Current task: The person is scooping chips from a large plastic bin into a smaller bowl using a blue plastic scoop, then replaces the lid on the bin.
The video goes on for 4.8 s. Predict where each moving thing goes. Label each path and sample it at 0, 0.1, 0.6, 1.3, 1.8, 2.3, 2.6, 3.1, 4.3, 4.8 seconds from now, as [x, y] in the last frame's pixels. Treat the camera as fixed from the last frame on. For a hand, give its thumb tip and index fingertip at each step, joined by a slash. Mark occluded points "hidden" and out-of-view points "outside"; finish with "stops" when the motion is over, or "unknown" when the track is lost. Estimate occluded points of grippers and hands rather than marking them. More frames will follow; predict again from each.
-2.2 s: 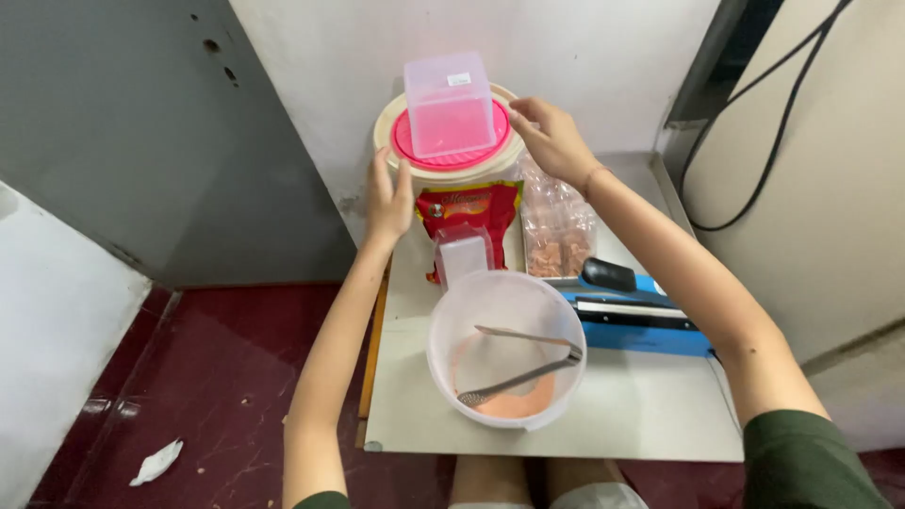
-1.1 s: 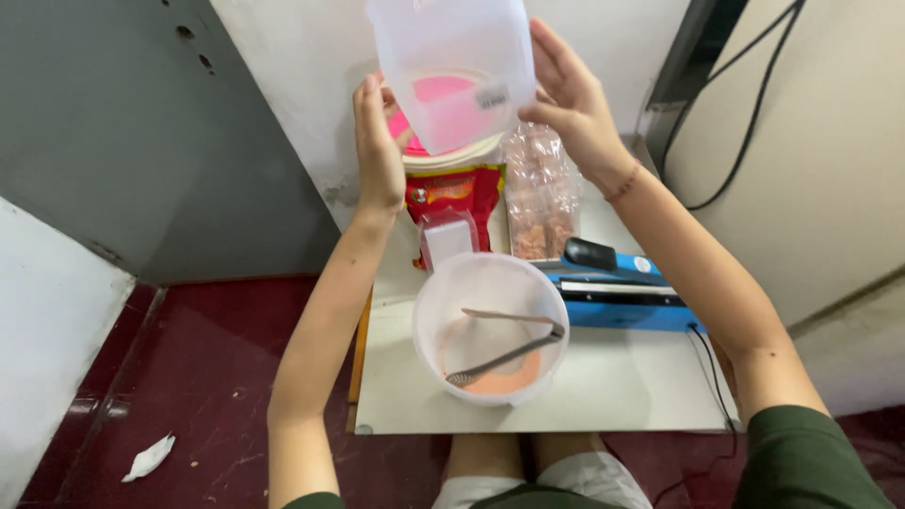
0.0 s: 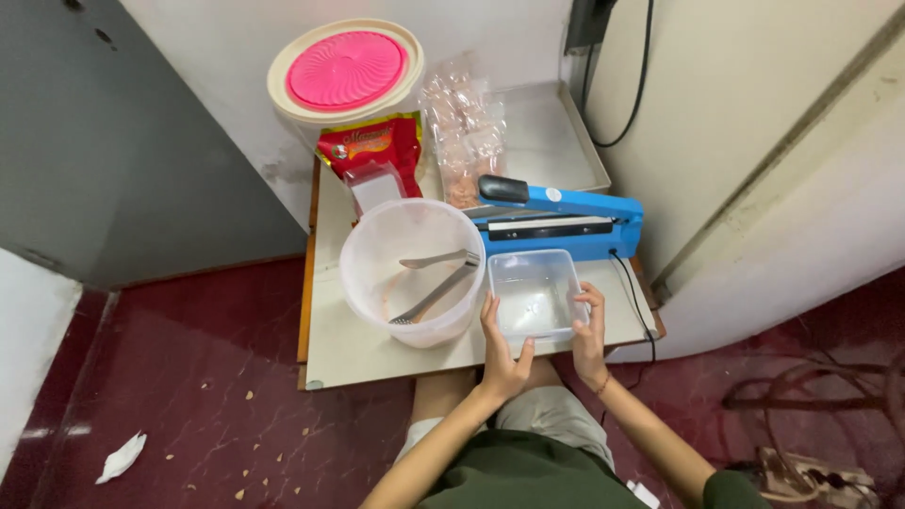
round pink lid: [345, 71] [345, 71] [345, 71] [355, 78] [341, 32] [429, 51] [575, 209] [554, 305] [524, 291] [524, 291]
left hand: [531, 339]/[497, 297] [525, 330]/[485, 290] [338, 345]/[362, 322] [293, 47]/[276, 70] [246, 4]/[237, 32] [299, 68]/[301, 32] [490, 296]/[446, 235] [510, 360]/[498, 335] [261, 130]/[221, 80] [300, 89]/[276, 83]
right hand: [576, 321]/[576, 299] [569, 318]/[573, 290] [570, 120]/[560, 92] [379, 34]/[393, 50] [406, 8]/outside [572, 28]/outside [676, 197]/[680, 179] [627, 290]/[622, 289] [472, 31]/[450, 1] [379, 45]/[379, 30]

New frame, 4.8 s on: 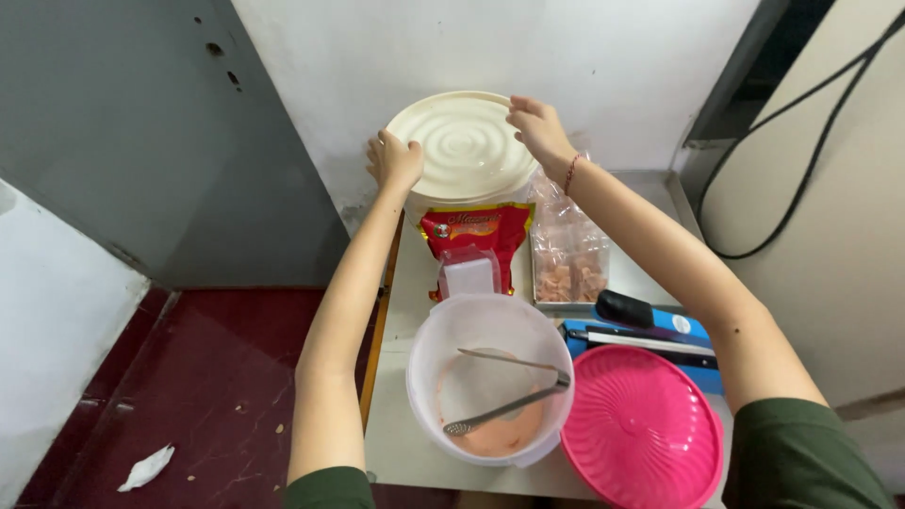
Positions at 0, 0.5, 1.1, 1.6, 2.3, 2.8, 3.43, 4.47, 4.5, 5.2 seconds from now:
red seasoning pouch: [475, 245] [475, 245] [475, 245] [475, 315] [479, 302] [501, 279] [676, 188] [727, 291] [729, 291] [728, 328]
large clear plastic bin: [464, 201] [464, 201] [472, 216] stops
left hand: [412, 143]/[388, 134] [398, 159]/[382, 148] [398, 154]/[378, 160] [409, 352]/[410, 320] [421, 348]/[420, 325] [453, 293]/[444, 271] [612, 172]/[610, 149] [639, 276]/[646, 256] [634, 271]/[641, 257] [402, 181]/[378, 193]
right hand: [510, 117]/[509, 99] [527, 145]/[509, 132] [522, 144]/[515, 119] [547, 351]/[487, 303] [517, 287]/[539, 298] [528, 248]/[526, 266] [736, 147]/[718, 165] [779, 288]/[764, 262] [782, 289]/[768, 257] [527, 209]/[525, 193]

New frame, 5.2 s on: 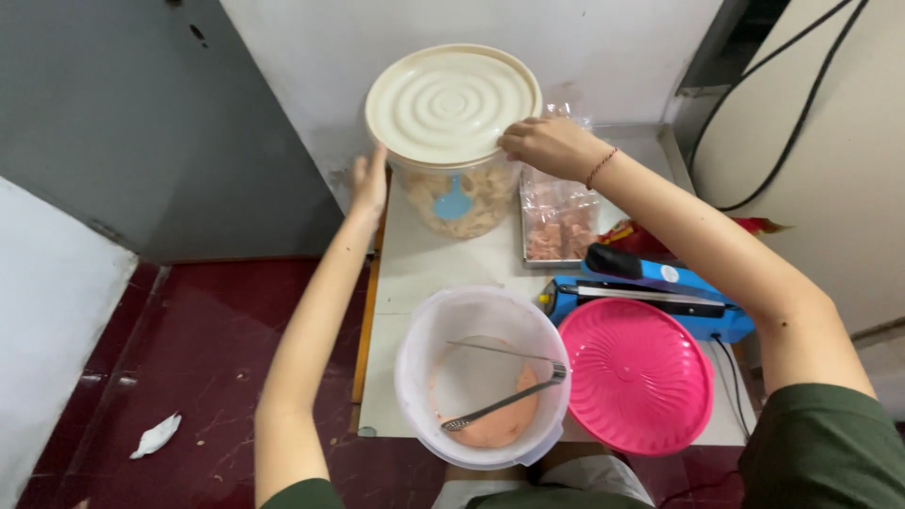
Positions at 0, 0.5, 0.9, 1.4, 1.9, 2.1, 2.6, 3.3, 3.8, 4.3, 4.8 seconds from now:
round cream lid: [452, 103] [449, 152] [446, 167] [441, 132] outside [628, 50] [642, 131] [610, 155] stops
large clear plastic bin: [454, 173] [451, 224] [450, 236] [441, 203] [442, 196] [445, 193] [445, 191] [444, 191] [443, 192] [439, 197] [436, 196]
blue plastic scoop: [454, 198] [454, 198] [454, 198] [454, 198] [454, 198] [454, 198] [454, 198] [454, 198] [454, 198] [449, 212] [454, 174]
left hand: [383, 139]/[361, 154] [377, 188]/[362, 181] [380, 217]/[362, 205] [413, 215]/[365, 192] [405, 228]/[359, 207] [402, 229]/[362, 208] [405, 231]/[365, 222] [404, 232]/[359, 224] [412, 213]/[360, 210] [404, 230]/[360, 224] [400, 241]/[354, 228]
right hand: [511, 164]/[509, 148] [493, 220]/[494, 217] [509, 229]/[492, 225] [488, 167]/[494, 152] [635, 21]/[642, 26] [672, 51]/[684, 54] [666, 103]/[678, 103] [602, 133]/[607, 126] [484, 181]/[473, 180] [463, 218]/[442, 208] [463, 170]/[468, 168]

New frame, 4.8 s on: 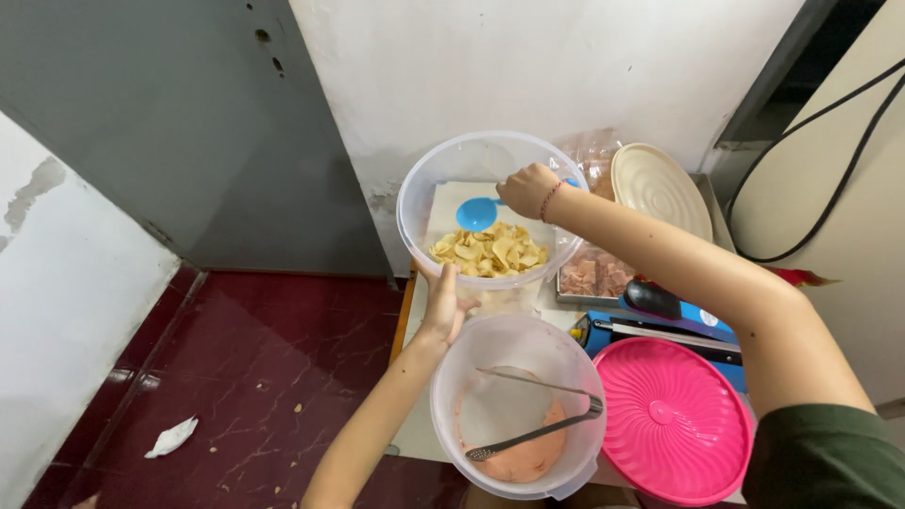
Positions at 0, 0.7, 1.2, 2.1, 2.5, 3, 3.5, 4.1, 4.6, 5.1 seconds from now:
large clear plastic bin: [492, 219] [487, 208] [495, 205] [510, 210] [508, 209] [508, 201] [507, 201] [502, 200] [498, 212] [497, 215]
blue plastic scoop: [502, 202] [473, 239] [485, 209] [511, 234] [510, 252] [518, 247] [525, 235] [578, 227] [573, 332] [549, 366]
left hand: [458, 257]/[412, 243] [449, 270]/[406, 238] [462, 279]/[418, 242] [482, 289]/[433, 243] [478, 286]/[432, 243] [483, 268]/[431, 234] [477, 270]/[429, 238] [473, 269]/[456, 244] [472, 262]/[426, 242] [473, 265]/[420, 243]
right hand: [511, 199]/[515, 198] [504, 244]/[491, 238] [509, 221]/[505, 217] [526, 250]/[531, 251] [534, 255]/[531, 250] [534, 245]/[530, 251] [549, 229]/[542, 236] [603, 223]/[594, 236] [604, 326]/[596, 332] [611, 391]/[575, 365]

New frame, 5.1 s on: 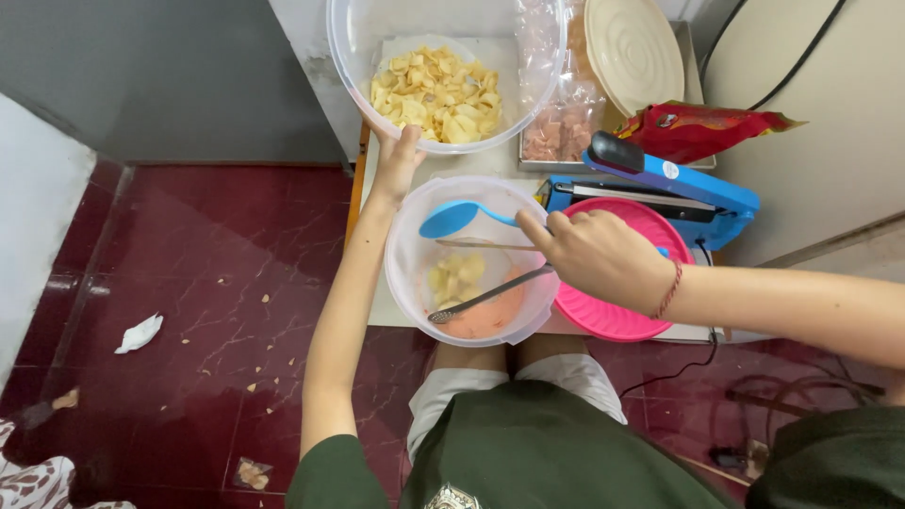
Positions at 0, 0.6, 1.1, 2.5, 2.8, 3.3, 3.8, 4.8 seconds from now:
large clear plastic bin: [447, 54] [450, 42] [461, 39] [467, 39] [469, 39] [467, 38] [466, 38] [460, 38]
blue plastic scoop: [502, 219] [486, 35] [453, 15] [457, 92] [462, 98] [477, 97] [480, 99] [488, 92]
left hand: [421, 118]/[359, 95] [416, 128]/[364, 100] [432, 137]/[367, 100] [439, 130]/[380, 92] [438, 129]/[379, 90] [434, 128]/[372, 92] [434, 126]/[369, 86] [422, 129]/[367, 96]
right hand: [564, 241]/[529, 217] [529, 53]/[516, 46] [470, 37]/[467, 16] [484, 103]/[483, 103] [486, 106]/[488, 105] [494, 105]/[498, 104] [503, 105]/[497, 105] [508, 90]/[520, 102]

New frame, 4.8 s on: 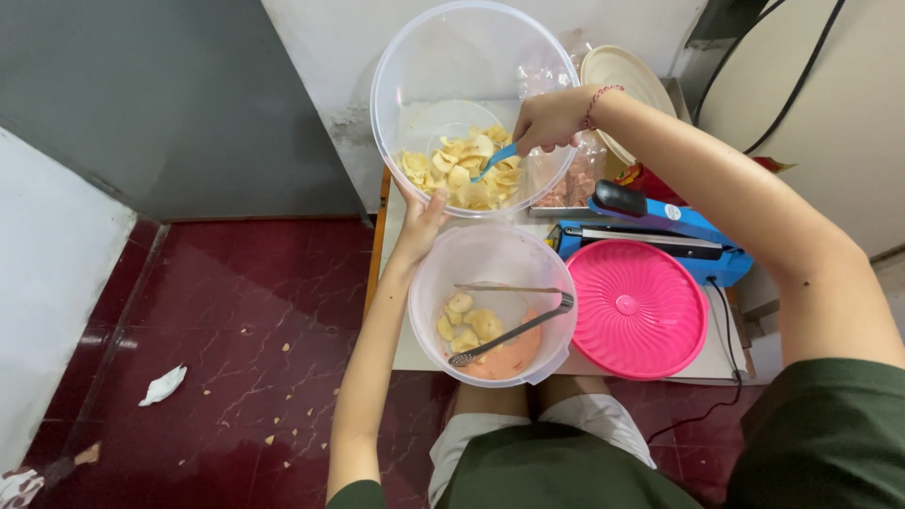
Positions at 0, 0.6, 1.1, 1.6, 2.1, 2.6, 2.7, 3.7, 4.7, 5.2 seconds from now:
blue plastic scoop: [502, 154] [509, 143] [540, 181] [540, 255] [524, 264] [519, 297] [523, 306] [495, 150] [511, 134] [504, 154]
left hand: [443, 188]/[393, 162] [444, 188]/[394, 160] [445, 191]/[390, 161] [446, 184]/[387, 162] [447, 187]/[387, 162] [443, 186]/[383, 162] [443, 185]/[384, 161] [436, 178]/[384, 152] [450, 175]/[397, 132] [449, 181]/[395, 137]
right hand: [520, 152]/[531, 161] [533, 139]/[532, 145] [570, 179]/[560, 182] [563, 268]/[554, 263] [554, 275]/[561, 270] [579, 325]/[547, 296] [576, 337]/[549, 306] [537, 185]/[541, 174] [530, 137]/[538, 147] [527, 153]/[539, 159]

